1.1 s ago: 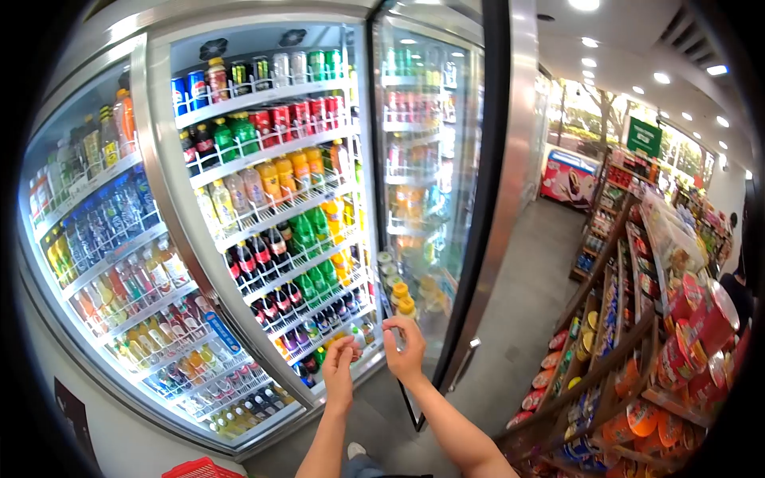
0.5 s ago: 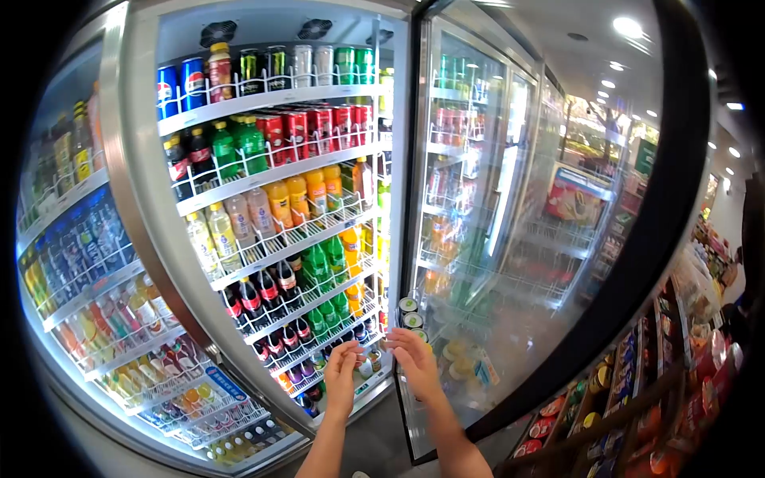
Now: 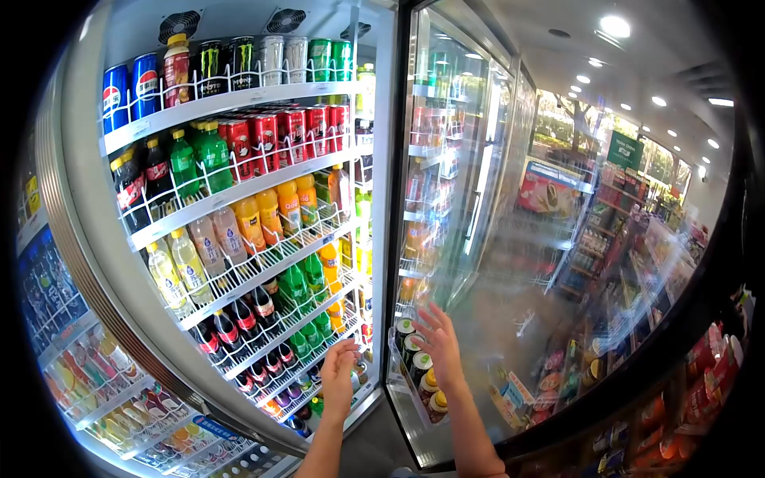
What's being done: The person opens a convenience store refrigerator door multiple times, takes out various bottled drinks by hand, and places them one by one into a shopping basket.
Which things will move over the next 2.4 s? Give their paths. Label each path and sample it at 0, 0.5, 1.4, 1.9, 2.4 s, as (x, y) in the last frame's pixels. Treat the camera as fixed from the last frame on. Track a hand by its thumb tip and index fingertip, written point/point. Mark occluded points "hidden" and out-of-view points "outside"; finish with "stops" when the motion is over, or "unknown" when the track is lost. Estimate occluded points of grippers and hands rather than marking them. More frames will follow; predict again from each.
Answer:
glass refrigerator door: (532, 239) (550, 220) (493, 156) stops
left hand: (350, 354)/(353, 343) (395, 322)/(399, 312) (345, 230)/(349, 225) (324, 194)/(318, 182) (342, 202)/(330, 187)
right hand: (441, 328)/(432, 306) (477, 315)/(465, 297) (396, 227)/(387, 225) (361, 182)/(356, 182) (353, 175)/(344, 183)

